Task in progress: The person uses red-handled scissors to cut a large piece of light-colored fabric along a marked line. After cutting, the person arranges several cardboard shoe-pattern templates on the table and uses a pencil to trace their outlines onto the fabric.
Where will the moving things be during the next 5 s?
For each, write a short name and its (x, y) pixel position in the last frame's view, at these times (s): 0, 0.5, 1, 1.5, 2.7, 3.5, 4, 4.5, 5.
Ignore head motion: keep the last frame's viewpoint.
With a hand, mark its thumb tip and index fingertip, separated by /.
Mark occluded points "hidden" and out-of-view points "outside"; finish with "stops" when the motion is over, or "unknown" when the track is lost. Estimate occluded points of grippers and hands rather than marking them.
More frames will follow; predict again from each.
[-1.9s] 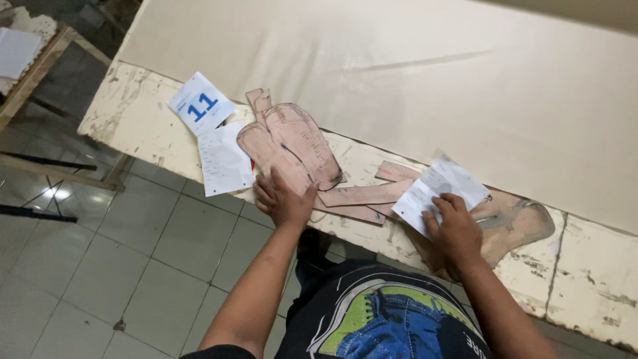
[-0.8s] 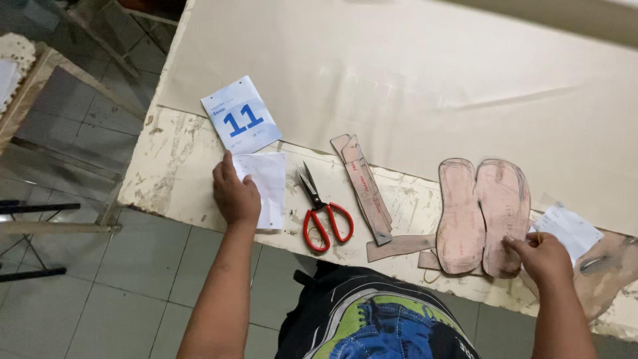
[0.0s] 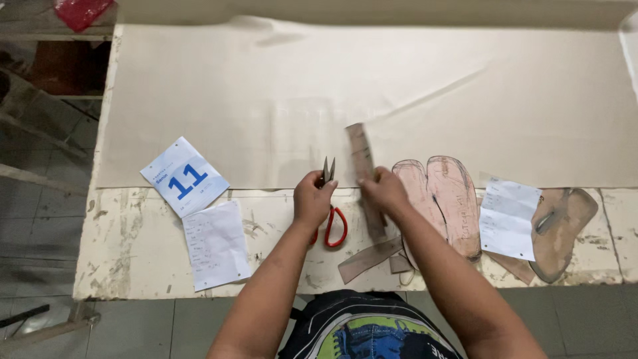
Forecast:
red-handled scissors: (329, 207) (419, 213) (430, 214) (430, 214) (433, 215) (397, 218) (424, 238) (407, 218) (408, 217)
large cream fabric sheet: (364, 108) (364, 108) (364, 108) (364, 108) (353, 117) (344, 118) (344, 123) (342, 129) (343, 129)
bunch of cardboard strap templates: (366, 177) (463, 178) (468, 162) stops
left hand: (336, 182)/(327, 174) (433, 182)/(424, 183) (405, 136)/(409, 103) (406, 199)/(405, 180) (364, 166)/(370, 174) (391, 172)/(388, 184) (388, 183)/(387, 190) stops
right hand: (355, 181)/(363, 179) (443, 178)/(464, 173) (418, 130)/(408, 101) (423, 202)/(421, 190) (433, 231)/(435, 228) (400, 238)/(395, 226) (424, 240)/(408, 254) (402, 221)/(390, 235) (401, 222)/(391, 236)

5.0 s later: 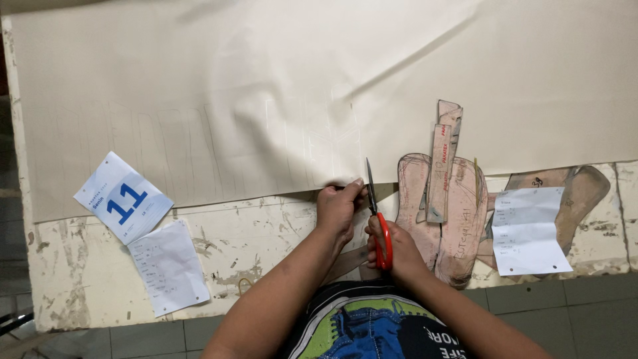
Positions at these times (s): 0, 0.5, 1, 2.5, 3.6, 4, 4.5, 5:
red-handled scissors: (378, 219) (377, 203) (378, 194) (375, 142) (407, 90) (408, 83) (404, 82) (398, 84)
large cream fabric sheet: (324, 95) (324, 94) (320, 90) (307, 77) (293, 72) (289, 73) (288, 74) (286, 79)
left hand: (360, 180)/(360, 187) (360, 181)/(362, 192) (359, 184)/(355, 195) (354, 189)/(354, 183) (357, 196)/(357, 199) (357, 197)/(355, 197) (359, 200)/(357, 199) (362, 202)/(362, 199)
right hand: (374, 220)/(366, 232) (374, 204)/(365, 217) (375, 193)/(368, 208) (372, 139)/(368, 159) (406, 87)/(406, 110) (409, 89)/(408, 93) (404, 87)/(405, 95) (401, 93)/(407, 94)

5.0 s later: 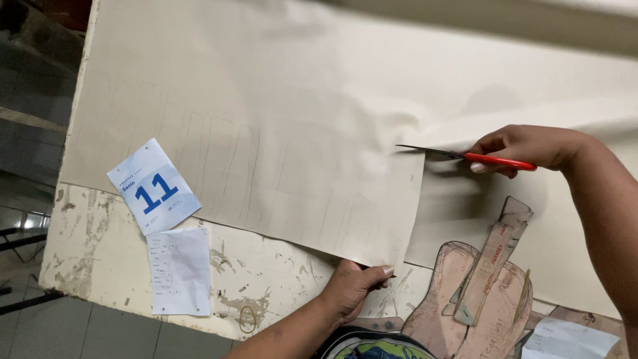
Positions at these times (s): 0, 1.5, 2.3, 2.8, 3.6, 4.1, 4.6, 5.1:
red-handled scissors: (467, 157) (450, 159) (411, 153) (398, 146) (363, 145) (368, 146) (376, 154) (362, 159)
large cream fabric sheet: (354, 120) (341, 124) (325, 123) (318, 118) (286, 133) (286, 117) (292, 111) (284, 115)
left hand: (390, 268)/(390, 263) (417, 186)/(412, 186) (410, 198)/(403, 202) (413, 206)/(404, 208) (388, 240)/(382, 236) (351, 202)/(353, 172) (341, 178)/(348, 158) (346, 199)/(353, 195)
right hand: (468, 168)/(471, 166) (449, 165)/(462, 168) (407, 160)/(412, 156) (394, 151)/(405, 153) (358, 157)/(378, 155) (364, 151)/(384, 154) (373, 164)/(391, 163) (355, 169)/(376, 167)

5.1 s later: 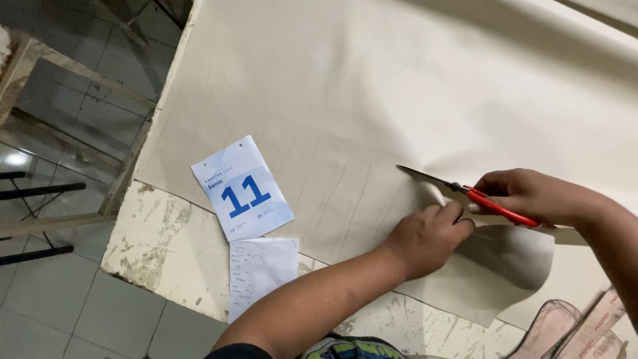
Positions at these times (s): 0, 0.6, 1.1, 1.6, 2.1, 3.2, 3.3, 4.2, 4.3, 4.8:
red-handled scissors: (469, 193) (445, 186) (432, 180) (411, 172) (390, 165) (374, 159) (375, 158) (356, 155) (355, 155) (334, 150)
large cream fabric sheet: (394, 130) (381, 129) (379, 127) (367, 126) (361, 118) (360, 109) (359, 110) (356, 95) (354, 95) (351, 96)
left hand: (453, 235)/(460, 232) (442, 254)/(449, 254) (427, 273)/(436, 274) (401, 302)/(411, 304) (389, 320)/(399, 324) (365, 178)/(361, 160) (367, 179)/(370, 156) (351, 200)/(356, 195) (351, 201)/(356, 195) (348, 208)/(353, 201)
right hand: (466, 205)/(478, 203) (442, 198)/(453, 200) (430, 193)/(443, 195) (408, 184)/(420, 187) (389, 172)/(398, 180) (366, 168)/(393, 173) (370, 163)/(395, 169) (356, 159)/(364, 172) (355, 160)/(361, 172) (331, 154)/(340, 169)

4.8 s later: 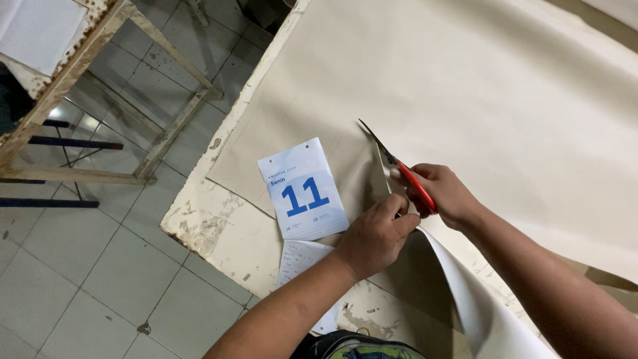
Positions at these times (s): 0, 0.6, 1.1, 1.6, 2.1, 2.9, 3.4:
red-handled scissors: (400, 167) (393, 154) (396, 150) (384, 132) (376, 126) (349, 108) (336, 102)
large cream fabric sheet: (439, 120) (435, 111) (435, 105) (440, 86) (440, 78) (438, 71) (434, 67)
left hand: (409, 228)/(417, 222) (406, 240)/(417, 232) (400, 250)/(409, 240) (404, 251)/(416, 242) (405, 253)/(417, 246) (411, 265)/(419, 256) (412, 268)/(417, 262)
right hand: (397, 170)/(400, 187) (390, 157)/(393, 175) (392, 152)/(404, 172) (382, 138)/(397, 156) (370, 130)/(392, 151) (345, 113)/(370, 131) (330, 107)/(356, 124)

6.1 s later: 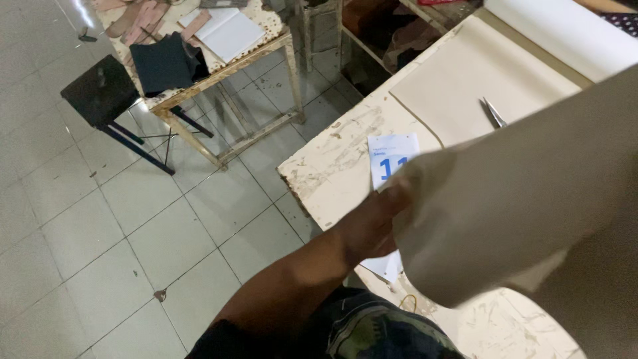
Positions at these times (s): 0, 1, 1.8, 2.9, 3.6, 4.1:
large cream fabric sheet: (478, 85) (478, 85) (478, 85) (478, 85) (478, 85) outside
cut strip of cream fabric: (533, 214) outside (184, 28) hidden hidden hidden
white handwritten note: (385, 265) hidden (396, 244) (399, 210) stops
left hand: (407, 168)/(444, 179) outside (314, 128)/(320, 115) (440, 230)/(448, 203) outside (585, 345)/(558, 303)
right hand: (578, 121)/(579, 97) (206, 81)/(218, 82) (369, 205)/(398, 205) outside outside outside

